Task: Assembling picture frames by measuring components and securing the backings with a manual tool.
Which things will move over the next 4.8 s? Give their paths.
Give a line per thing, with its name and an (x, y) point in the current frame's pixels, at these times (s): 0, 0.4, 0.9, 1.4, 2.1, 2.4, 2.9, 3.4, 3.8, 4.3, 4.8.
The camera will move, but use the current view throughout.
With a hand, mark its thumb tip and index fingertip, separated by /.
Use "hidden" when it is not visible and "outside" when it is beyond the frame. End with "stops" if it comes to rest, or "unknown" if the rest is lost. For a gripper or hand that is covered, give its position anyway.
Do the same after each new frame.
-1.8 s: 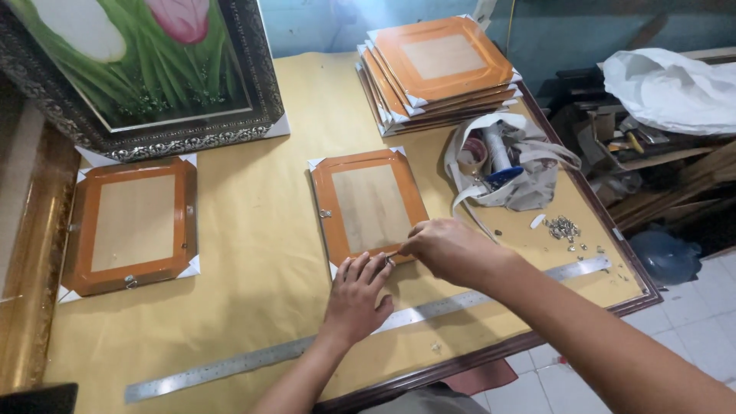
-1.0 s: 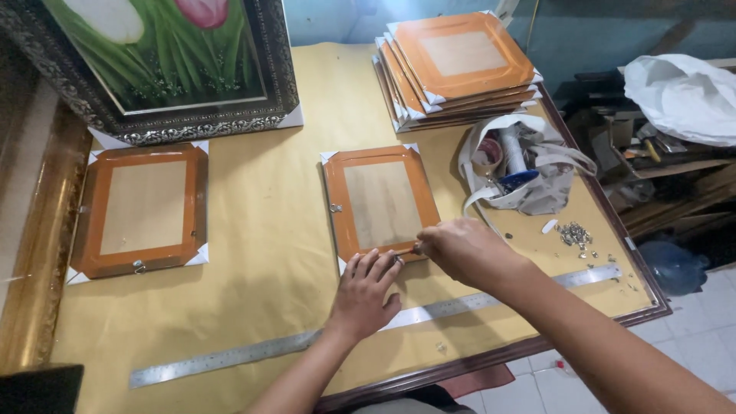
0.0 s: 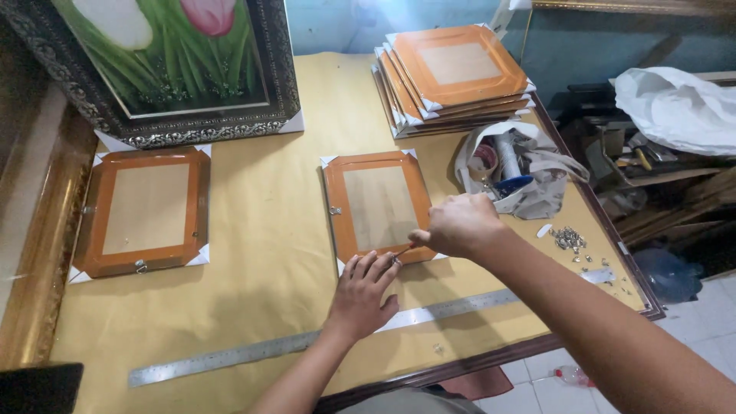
right hand: (406, 235)/(441, 230) (414, 232)/(430, 247) (444, 244)/(420, 248) (401, 227)/(434, 234) (405, 233)/(436, 240) (425, 245)/(411, 254) (408, 232)/(441, 230) (407, 245)/(420, 242) (428, 240)/(415, 248) (405, 238)/(445, 242) (412, 245)/(428, 253)

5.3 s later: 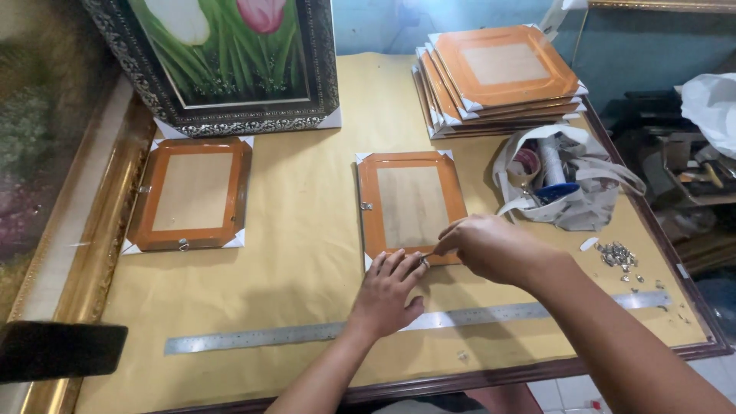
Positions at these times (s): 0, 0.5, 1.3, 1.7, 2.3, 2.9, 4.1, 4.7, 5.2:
right hand: (462, 252)/(437, 255) (457, 248)/(450, 245) (449, 241)/(452, 241) (455, 249)/(451, 257) (445, 246)/(440, 250) (444, 245)/(449, 255) (450, 257)/(446, 253) (458, 259)/(441, 256) (461, 251)/(453, 229)

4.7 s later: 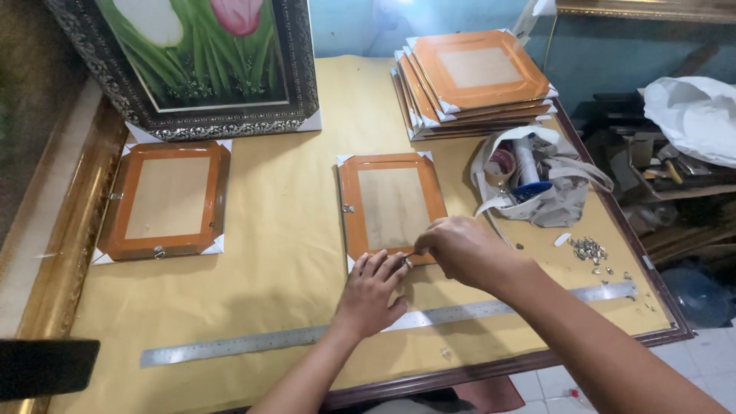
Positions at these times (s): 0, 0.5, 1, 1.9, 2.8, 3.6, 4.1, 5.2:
right hand: (440, 257)/(424, 254) (443, 249)/(434, 228) (420, 234)/(445, 238) (441, 251)/(424, 255) (431, 242)/(441, 248) (463, 243)/(424, 252) (444, 255)/(422, 231) (430, 231)/(459, 242)

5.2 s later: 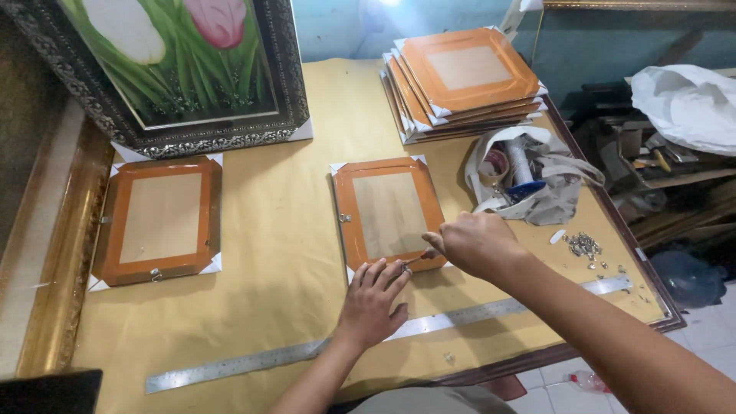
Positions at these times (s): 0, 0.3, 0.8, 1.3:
right hand: (426, 238)/(456, 247) (466, 239)/(429, 256) (418, 248)/(451, 256) (418, 245)/(441, 256)

